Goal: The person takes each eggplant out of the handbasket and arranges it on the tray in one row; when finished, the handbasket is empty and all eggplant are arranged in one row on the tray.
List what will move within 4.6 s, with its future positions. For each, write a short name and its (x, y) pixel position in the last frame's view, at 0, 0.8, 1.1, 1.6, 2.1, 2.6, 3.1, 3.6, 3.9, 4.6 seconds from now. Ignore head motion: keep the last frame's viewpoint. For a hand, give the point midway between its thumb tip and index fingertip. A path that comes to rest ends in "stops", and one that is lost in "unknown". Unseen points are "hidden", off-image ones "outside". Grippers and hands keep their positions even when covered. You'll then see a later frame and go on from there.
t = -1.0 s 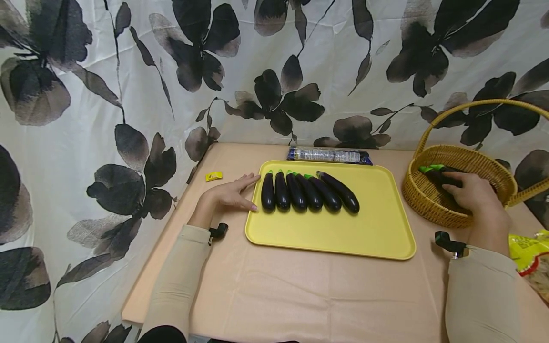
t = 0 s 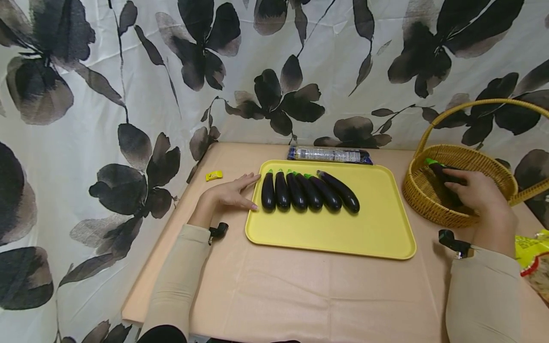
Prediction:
dark purple eggplant with green stem: (448, 182) (447, 180) (435, 180) (408, 170) (389, 171) (373, 179) (362, 185) (358, 189) (356, 190) (354, 191)
right hand: (448, 175) (450, 172) (437, 174) (411, 167) (390, 166) (373, 173) (361, 180) (355, 183) stops

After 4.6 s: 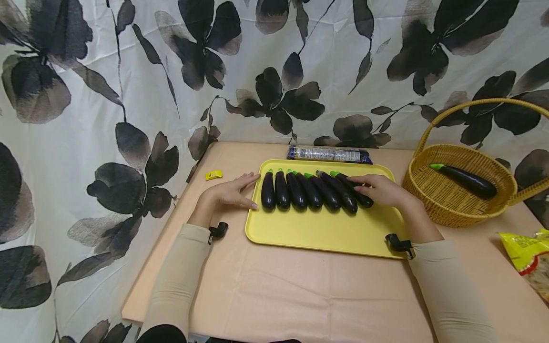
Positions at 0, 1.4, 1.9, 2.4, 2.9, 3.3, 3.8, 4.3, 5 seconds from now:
dark purple eggplant with green stem: (467, 181) (467, 181) (467, 181) (467, 181) (464, 178) (458, 180) (454, 183) (445, 176) (444, 176)
right hand: (351, 182) (387, 150) (426, 150) (450, 154) (456, 162) (452, 169) (447, 170) (442, 161) (443, 162)

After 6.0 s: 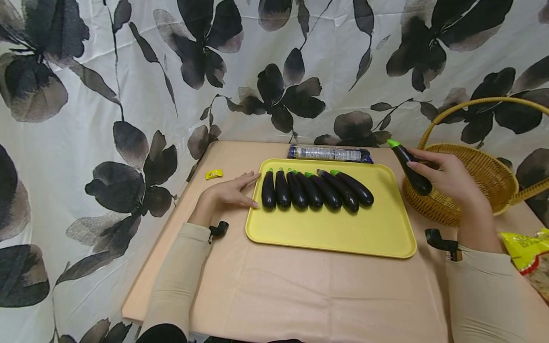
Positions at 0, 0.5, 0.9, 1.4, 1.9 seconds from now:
dark purple eggplant with green stem: (412, 169) (388, 170) (377, 173) (372, 182) (370, 186)
right hand: (409, 157) (384, 158) (371, 161) (366, 168) (364, 174)

